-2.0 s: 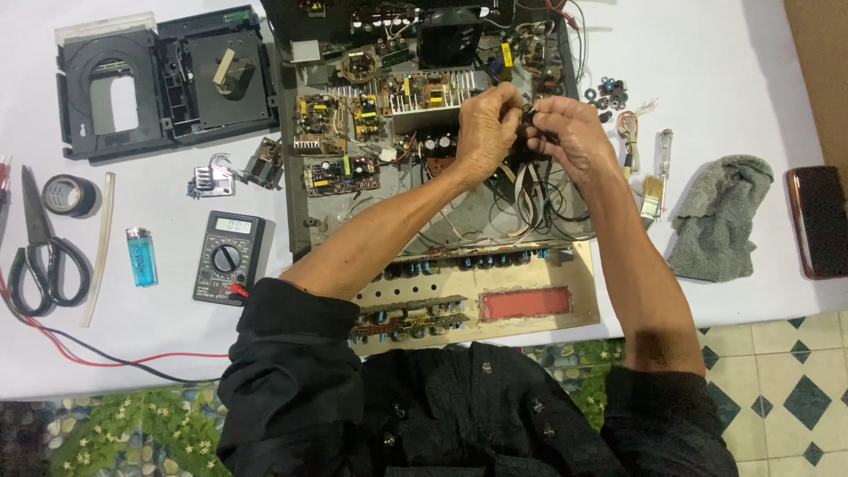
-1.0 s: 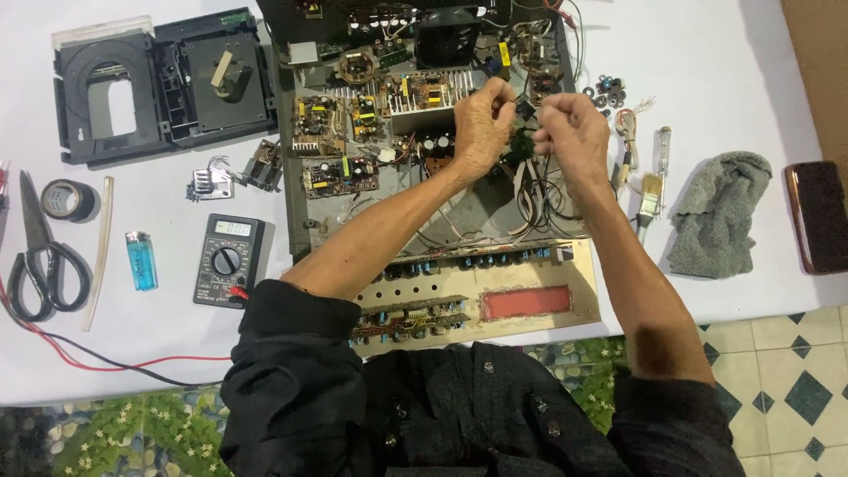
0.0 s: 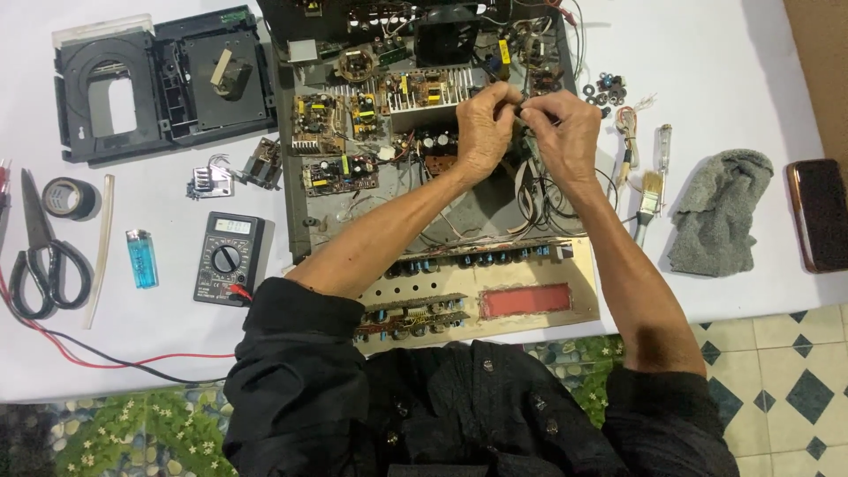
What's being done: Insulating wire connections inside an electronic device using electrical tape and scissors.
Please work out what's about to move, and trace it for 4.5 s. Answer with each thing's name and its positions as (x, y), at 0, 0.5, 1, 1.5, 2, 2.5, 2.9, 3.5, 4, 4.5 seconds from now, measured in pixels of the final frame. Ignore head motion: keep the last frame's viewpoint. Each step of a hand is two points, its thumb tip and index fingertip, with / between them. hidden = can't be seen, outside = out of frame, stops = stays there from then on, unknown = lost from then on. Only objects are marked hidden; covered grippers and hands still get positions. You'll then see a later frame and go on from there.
left hand: (508, 105)/(523, 103) (519, 120)/(524, 113) (512, 106)/(526, 101) (507, 104)/(520, 104) (508, 106)/(514, 116) (508, 102)/(508, 118) (508, 103)/(508, 118) (509, 101)/(513, 115) (516, 100)/(526, 98) (515, 101)/(507, 82)
right hand: (526, 107)/(520, 106) (526, 105)/(521, 105) (541, 117)/(523, 109) (526, 91)/(525, 93) (533, 95)/(526, 98) (524, 103)/(526, 101) (525, 100)/(529, 102) (536, 100)/(527, 108) (529, 102)/(527, 109) (528, 102)/(527, 105)

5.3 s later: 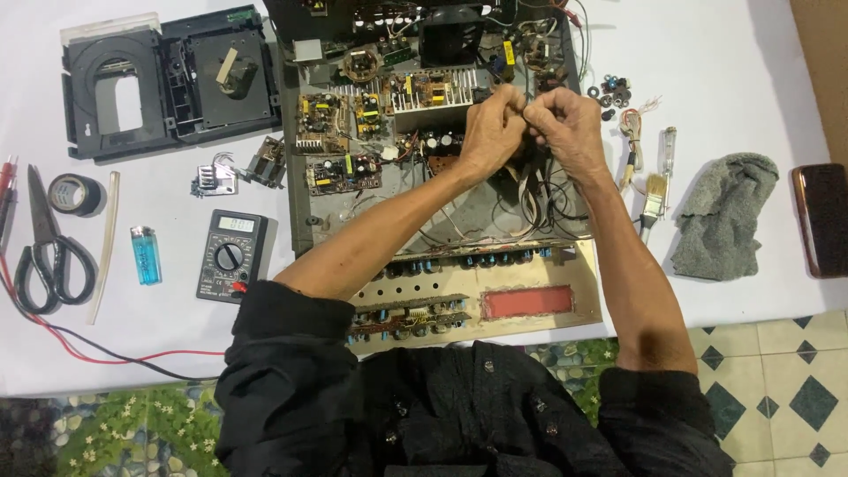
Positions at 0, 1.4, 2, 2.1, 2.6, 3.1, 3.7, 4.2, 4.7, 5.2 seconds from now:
black wire bundle: (525, 114) (535, 126) (541, 125) (540, 124) (540, 126) (538, 125) (539, 124) (536, 125) (534, 124) (530, 120)
left hand: (514, 119)/(523, 112) (526, 129)/(531, 132) (533, 135)/(530, 137) (532, 133)/(529, 136) (534, 127)/(532, 128) (537, 127)/(533, 132) (527, 125)/(532, 130) (529, 126)/(532, 129) (529, 118)/(532, 127) (525, 117)/(530, 122)
right hand: (526, 107)/(531, 116) (539, 124)/(540, 126) (568, 93)/(556, 107) (571, 96)/(557, 108) (549, 123)/(548, 130) (541, 117)/(545, 127) (551, 110)/(544, 124) (537, 123)/(537, 111) (535, 117)/(540, 113) (539, 112)/(538, 111)

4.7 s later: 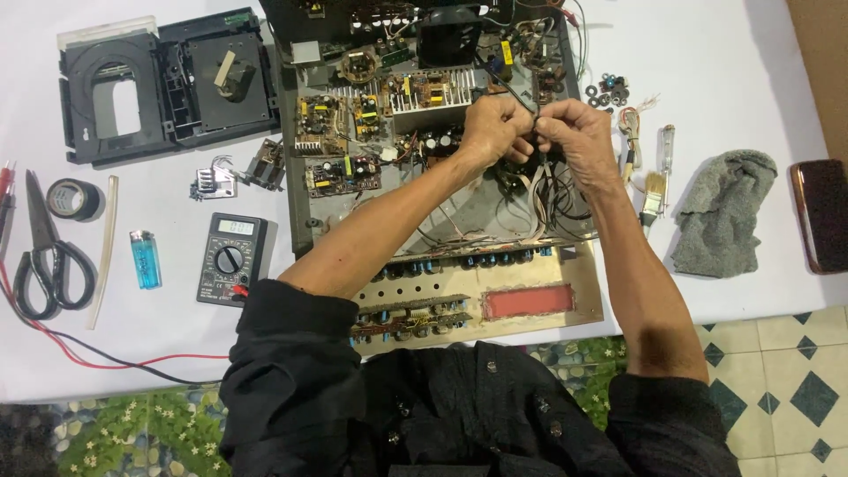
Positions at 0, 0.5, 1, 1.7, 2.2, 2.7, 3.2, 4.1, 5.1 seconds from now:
left hand: (528, 119)/(531, 128) (524, 117)/(530, 123) (522, 121)/(528, 127) (523, 117)/(528, 119) (522, 113)/(517, 103) (520, 112)/(527, 115) stops
right hand: (535, 118)/(540, 113) (539, 112)/(537, 112) (536, 107)/(538, 110) (530, 113)/(534, 110) (531, 114)/(537, 111) (527, 111)/(534, 106) (517, 97)/(531, 89) (540, 113)/(543, 117) (531, 107)/(534, 100)

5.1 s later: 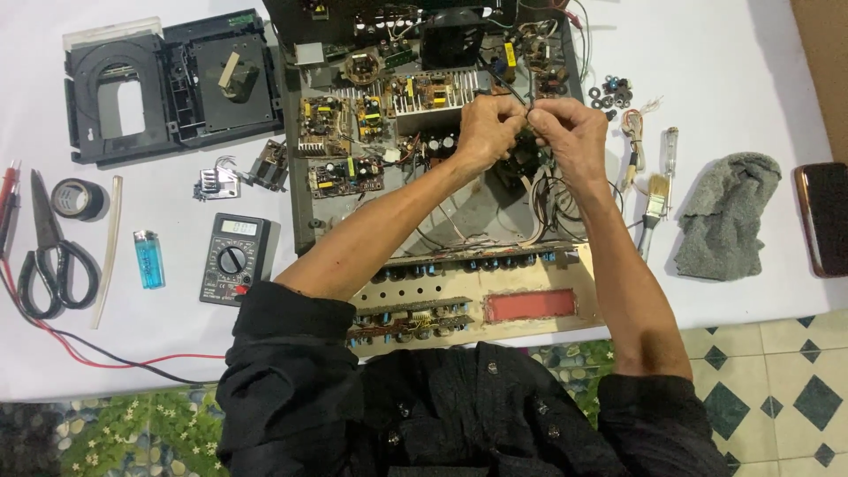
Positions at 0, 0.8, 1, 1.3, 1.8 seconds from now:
left hand: (522, 120)/(528, 122) (519, 122)/(522, 123) (520, 122)/(522, 124) (515, 121)/(519, 125) (504, 130)/(516, 115)
right hand: (532, 110)/(535, 103) (529, 110)/(530, 100) (526, 110)/(529, 105) (518, 112)/(525, 112) (523, 110)/(514, 107)

